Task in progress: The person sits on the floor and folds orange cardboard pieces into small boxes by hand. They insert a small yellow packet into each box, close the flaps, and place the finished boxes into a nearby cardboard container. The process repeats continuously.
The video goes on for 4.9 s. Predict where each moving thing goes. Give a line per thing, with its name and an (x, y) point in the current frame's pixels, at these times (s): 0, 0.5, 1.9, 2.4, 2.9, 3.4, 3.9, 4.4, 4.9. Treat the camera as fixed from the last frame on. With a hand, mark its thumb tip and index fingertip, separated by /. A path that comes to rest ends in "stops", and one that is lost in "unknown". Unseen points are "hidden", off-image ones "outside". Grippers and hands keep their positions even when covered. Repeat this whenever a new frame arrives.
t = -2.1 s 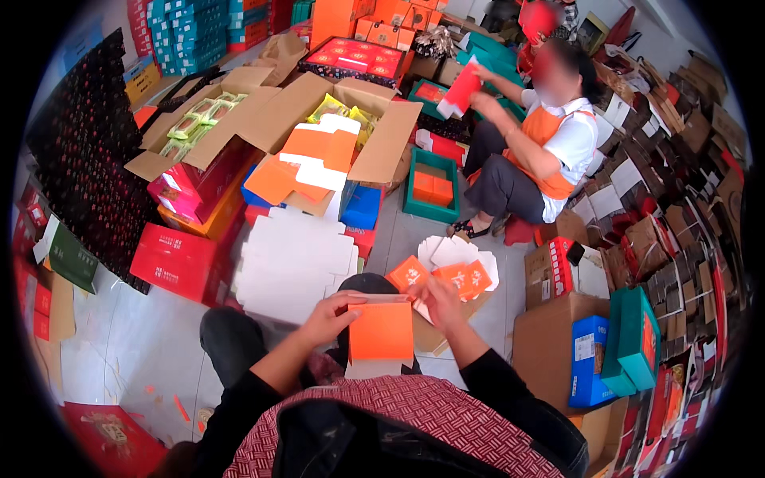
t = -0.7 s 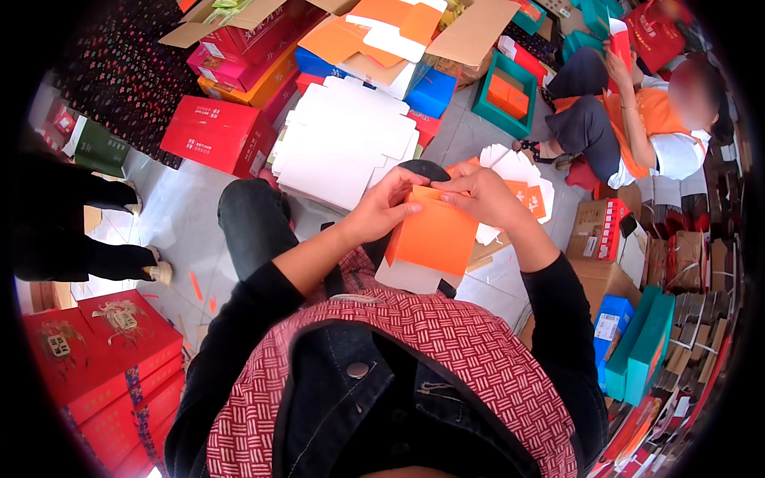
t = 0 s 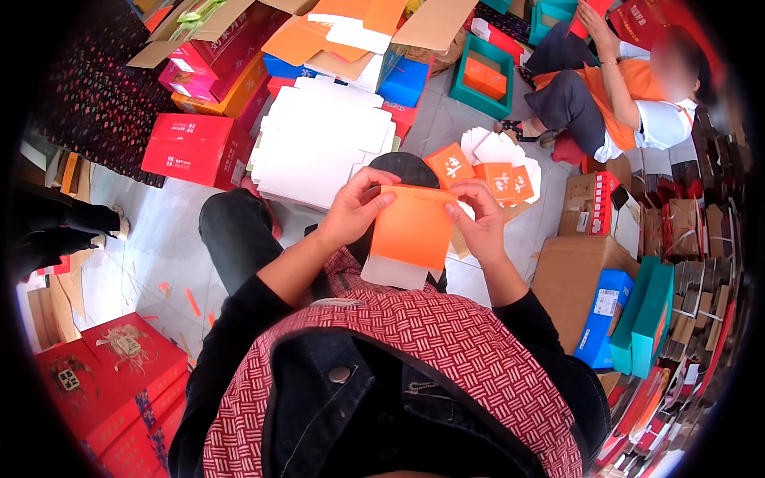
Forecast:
orange cardboard box: (412, 228) (405, 231) (176, 104) (175, 95) (232, 89) (427, 231) (427, 267) (424, 262) (421, 272)
small yellow-green packet: hidden hidden (208, 28) (173, 35) hidden hidden hidden hidden hidden
left hand: (391, 197)/(390, 186) (391, 200)/(383, 198) (159, 127)/(171, 133) (163, 121)/(177, 111) (228, 118)/(247, 123) (375, 260)/(379, 230) (403, 244)/(408, 224) (403, 231)/(409, 231) (403, 242)/(410, 235)
right hand: (449, 204)/(453, 193) (430, 210)/(434, 198) (206, 29)/(210, 23) (185, 18)/(193, 11) (292, 64)/(316, 18) (465, 240)/(484, 200) (453, 259)/(450, 231) (460, 235)/(464, 217) (430, 245)/(424, 234)

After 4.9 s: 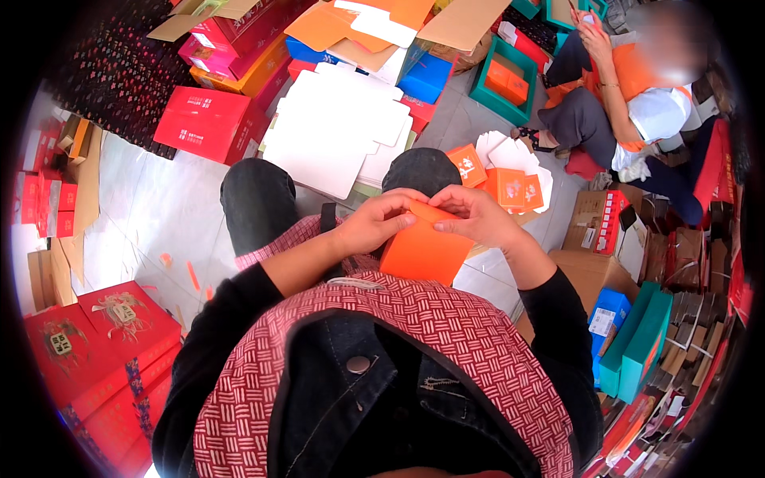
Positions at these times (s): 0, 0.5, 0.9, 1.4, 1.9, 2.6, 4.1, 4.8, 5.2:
orange cardboard box: (427, 247) (423, 251) (423, 252) (422, 252) (427, 245) (433, 247) (430, 243) (418, 250) (410, 225)
left hand: (412, 218)/(420, 211) (410, 223)/(413, 202) (409, 223)/(415, 203) (406, 221)/(416, 210) (410, 218)/(415, 205) (439, 235)/(441, 217) (436, 235)/(443, 216) (413, 230)/(415, 213) (413, 182)/(413, 190)
right hand: (438, 223)/(433, 212) (434, 225)/(425, 205) (434, 222)/(424, 205) (434, 220)/(424, 210) (466, 221)/(464, 212) (468, 227)/(465, 223) (467, 240)/(465, 233) (454, 242)/(449, 225) (451, 238)/(470, 192)

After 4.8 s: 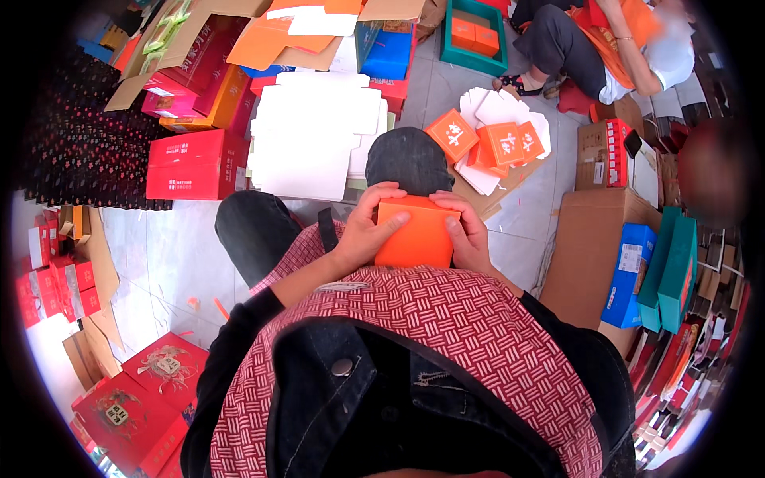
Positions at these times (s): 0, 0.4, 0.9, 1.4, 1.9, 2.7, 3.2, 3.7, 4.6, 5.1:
orange cardboard box: (416, 233) (408, 211) (423, 184) (542, 122) (497, 101) stops
orange cardboard box: (318, 6) (318, 6) (318, 6) (318, 6) (318, 6) (318, 6) (377, 2) outside (382, 197) (417, 203)
left hand: (403, 216)/(401, 198) (389, 169)/(394, 176) (397, 176)/(383, 154) (348, 153)/(345, 143) (317, 199)/(311, 197) (287, 135)/(287, 135) (284, 130)/(285, 127) (284, 123)/(285, 121) (360, 212)/(365, 160) (411, 216)/(387, 183)
right hand: (447, 218)/(438, 202) (443, 215)/(447, 165) (430, 212)/(434, 181) (535, 142)/(533, 138) (505, 110)/(503, 110) (348, 4)/outside (342, 15)/outside (351, 7)/outside (382, 251)/(388, 150) (441, 231)/(472, 164)

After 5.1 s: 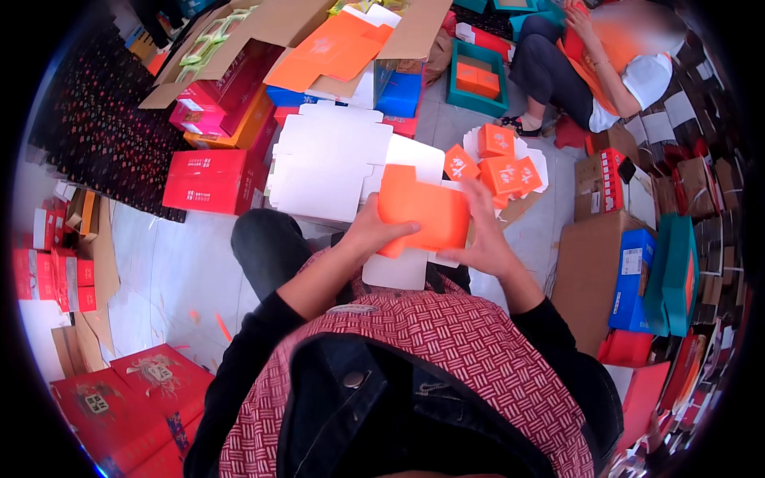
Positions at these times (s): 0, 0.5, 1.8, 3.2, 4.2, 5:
left hand: (418, 226)/(397, 200) (409, 203)/(386, 163) (407, 172)/(410, 173) (419, 188)/(412, 184) (428, 213)/(410, 173) (404, 170)/(414, 172)
right hand: (445, 240)/(471, 179) (443, 216)/(456, 182) (462, 182)/(455, 176) (442, 191)/(445, 186) (460, 208)/(463, 189) (446, 196)/(449, 181)

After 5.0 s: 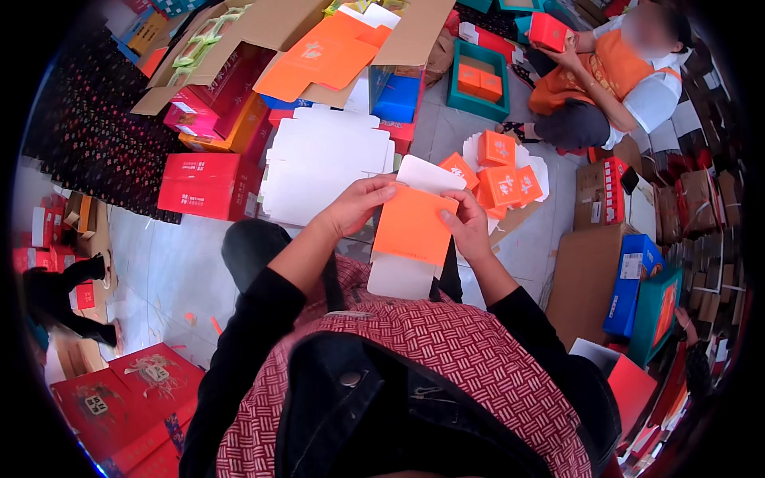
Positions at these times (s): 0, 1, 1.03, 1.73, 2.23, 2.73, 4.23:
orange cardboard box: (415, 226) (415, 236) (416, 235) (418, 243) (427, 244) (422, 247) (416, 246)
left hand: (396, 187)/(408, 187) (395, 214)/(403, 173) (394, 215)/(403, 172) (391, 236)/(419, 198) (418, 229)/(414, 177) (415, 228)/(405, 184) (402, 229)/(408, 204)
right hand: (440, 213)/(444, 196) (436, 226)/(443, 187) (436, 226)/(443, 186) (435, 240)/(436, 199) (434, 193)/(420, 158) (419, 200)/(414, 171) (443, 226)/(427, 209)

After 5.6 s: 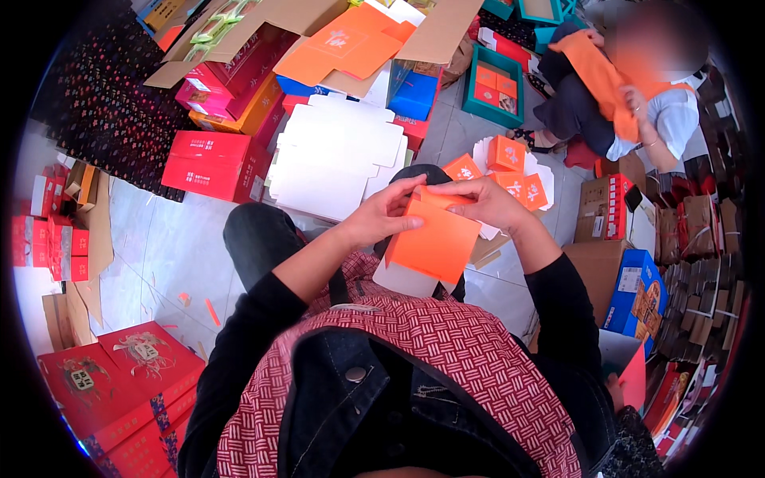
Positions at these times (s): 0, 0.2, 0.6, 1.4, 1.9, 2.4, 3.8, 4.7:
left hand: (422, 223)/(425, 178) (423, 220)/(426, 180) (427, 211)/(425, 190) (436, 217)/(431, 194) (443, 214)/(435, 209) (443, 214)/(441, 211) (455, 211)/(453, 207) (425, 211)/(427, 173)
right hand: (450, 212)/(430, 190) (447, 212)/(430, 191) (463, 188)/(454, 175) (466, 202)/(467, 196) (463, 203)/(458, 196) (475, 204)/(460, 195) (464, 219)/(467, 201) (465, 223)/(466, 210)

